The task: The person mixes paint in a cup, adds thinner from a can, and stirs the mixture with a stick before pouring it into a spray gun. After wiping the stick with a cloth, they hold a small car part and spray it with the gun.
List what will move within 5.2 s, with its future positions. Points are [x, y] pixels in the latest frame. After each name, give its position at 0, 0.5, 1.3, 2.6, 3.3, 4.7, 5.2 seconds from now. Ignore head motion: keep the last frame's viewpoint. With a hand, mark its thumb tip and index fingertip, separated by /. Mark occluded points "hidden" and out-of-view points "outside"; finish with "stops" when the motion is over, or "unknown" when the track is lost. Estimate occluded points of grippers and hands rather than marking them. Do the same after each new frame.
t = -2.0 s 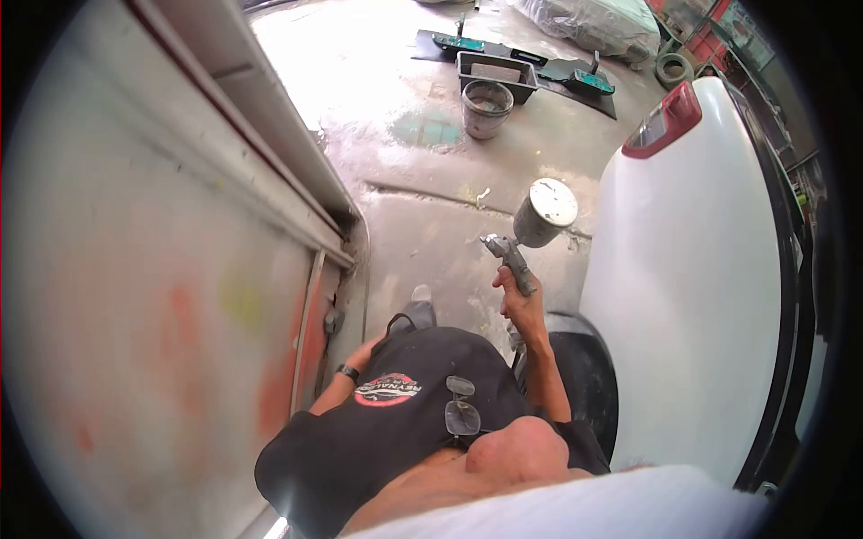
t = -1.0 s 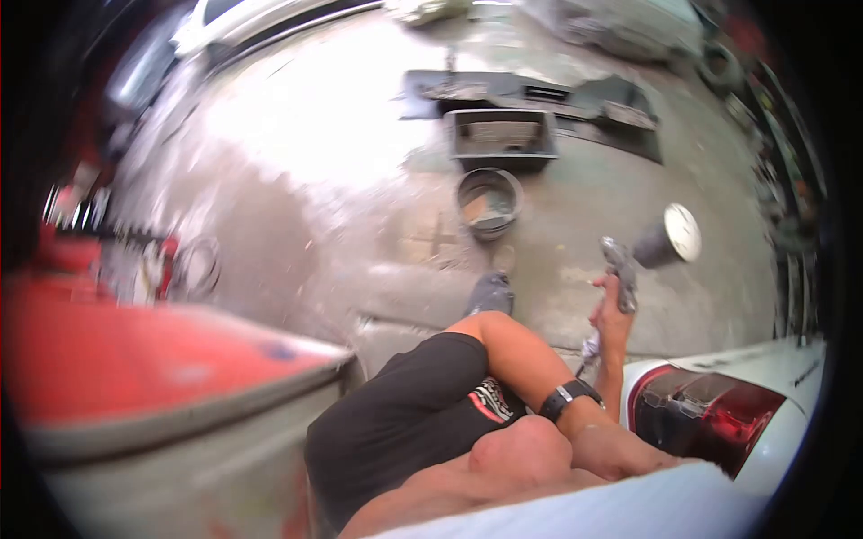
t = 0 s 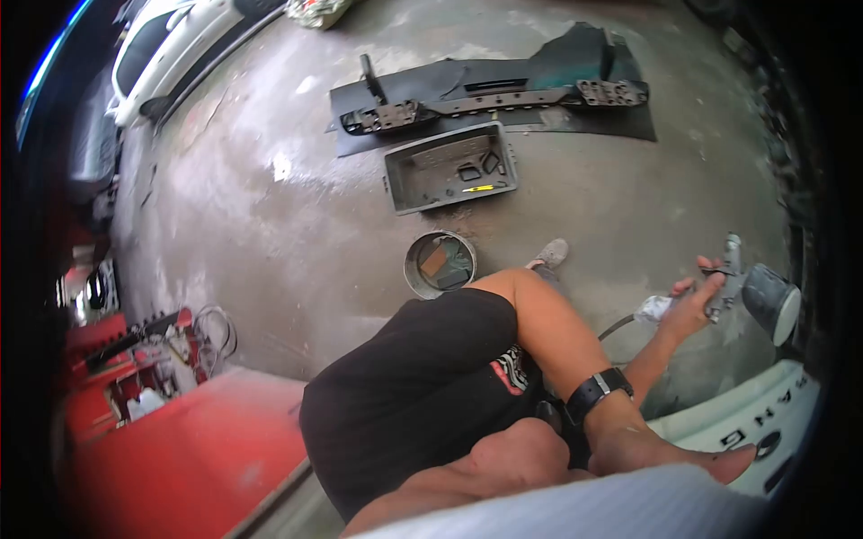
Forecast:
paint spray gun with cup: [739, 286] hidden [799, 243] hidden hidden hidden hidden
paint can with grey lid: [781, 153] [781, 153] [781, 153] [781, 153] [781, 153] [723, 112] [724, 113]

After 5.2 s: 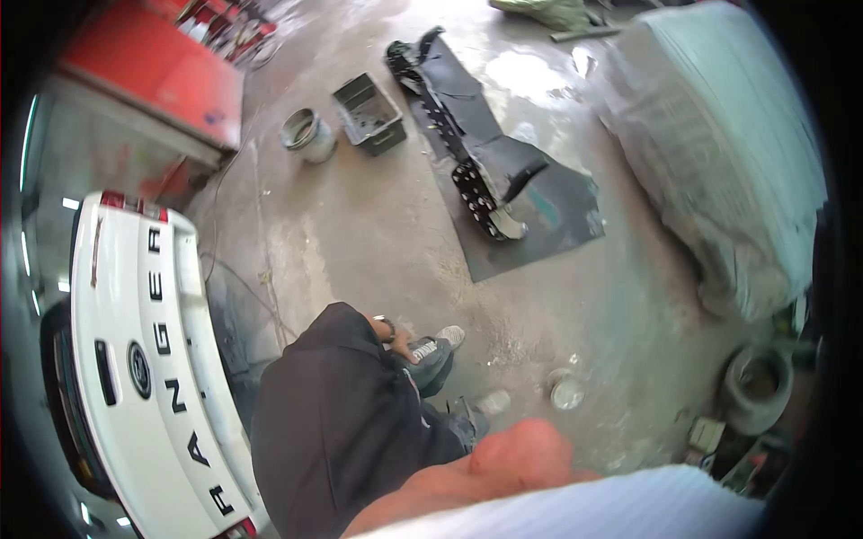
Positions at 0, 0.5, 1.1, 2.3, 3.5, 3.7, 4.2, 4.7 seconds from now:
paint spray gun with cup: hidden [516, 330] [418, 186] hidden [423, 290] [425, 317] [421, 357] [424, 357]
black plastic handle bezel: hidden hidden [383, 132] [383, 132] [365, 116] [381, 115] [445, 260] [467, 344]
left hand: [413, 360]/[410, 341] [368, 325]/[359, 323] [320, 204]/[319, 206] [371, 129]/[371, 127] [365, 109]/[362, 109] [383, 106]/[386, 107] [462, 259]/[456, 267] [480, 344]/[474, 350]
right hand: [560, 459]/[566, 462] [485, 332]/[506, 339] [401, 191]/[403, 204] [362, 205]/[369, 220] [412, 286]/[423, 287] [417, 310]/[427, 309] [413, 358]/[424, 349] [415, 352]/[424, 347]

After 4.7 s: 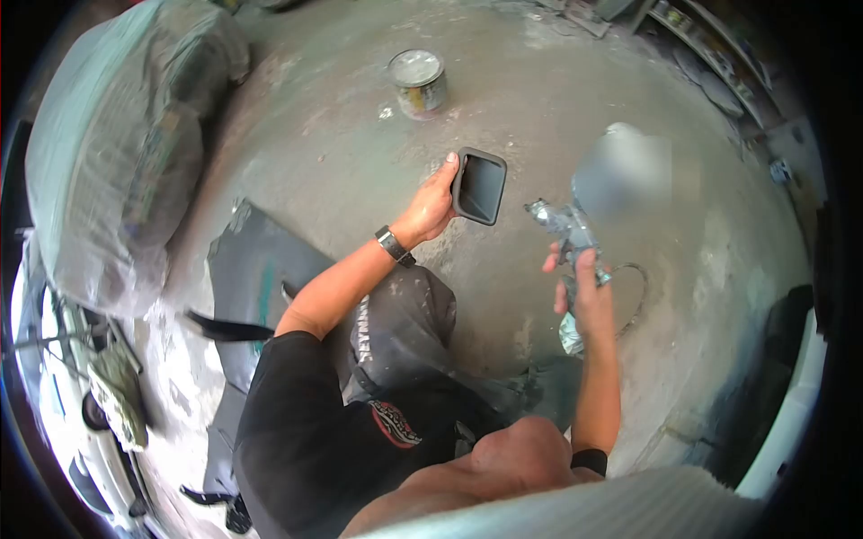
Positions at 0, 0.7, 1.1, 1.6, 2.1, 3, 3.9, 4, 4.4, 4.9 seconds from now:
paint spray gun with cup: [578, 222] [598, 197] [556, 178] [613, 193] [554, 227] [546, 229] [575, 194] [581, 193] [596, 193] [582, 195]
black plastic handle bezel: [479, 186] [511, 183] [466, 193] [523, 295] [494, 211] [476, 193] [533, 236] [540, 237] [550, 207] [551, 201]
left hand: [451, 153]/[477, 165] [503, 165]/[510, 157] [453, 176]/[484, 179] [545, 252]/[545, 279] [469, 188]/[490, 192] [468, 188]/[472, 170] [525, 233]/[526, 208] [508, 220]/[526, 207] [529, 245]/[533, 233] [527, 222]/[530, 218]
right hand: [589, 246]/[556, 249] [575, 211]/[569, 214] [546, 191]/[527, 197] [623, 203]/[581, 202] [551, 248]/[542, 256] [533, 251]/[535, 244] [544, 225]/[553, 210] [553, 219]/[559, 199] [568, 199]/[574, 188] [563, 204]/[562, 195]

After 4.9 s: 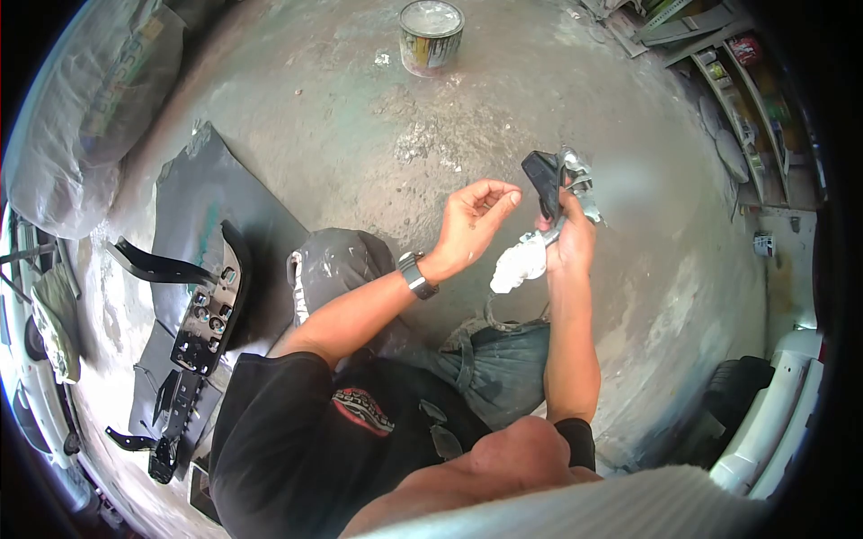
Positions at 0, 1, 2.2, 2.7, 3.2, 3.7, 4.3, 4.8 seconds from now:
paint spray gun with cup: [581, 186] [592, 180] [577, 198] [586, 197] [549, 185] [570, 201] [606, 198] [601, 198]
black plastic handle bezel: [543, 183] [483, 139] [465, 120] [457, 126] [473, 134] [451, 127] [455, 132] [459, 133]
left hand: [516, 196]/[519, 194] [467, 159]/[472, 162] [439, 140]/[453, 142] [440, 149]/[453, 148] [455, 153]/[467, 154] [432, 146]/[443, 146] [434, 151]/[445, 149] [437, 152]/[448, 149]
right hand: [558, 190]/[558, 180] [559, 188]/[556, 179] [584, 225]/[539, 212] [578, 213]/[555, 214] [538, 200]/[517, 200] [564, 224]/[544, 222] [599, 198]/[580, 223] [590, 199]/[576, 221]

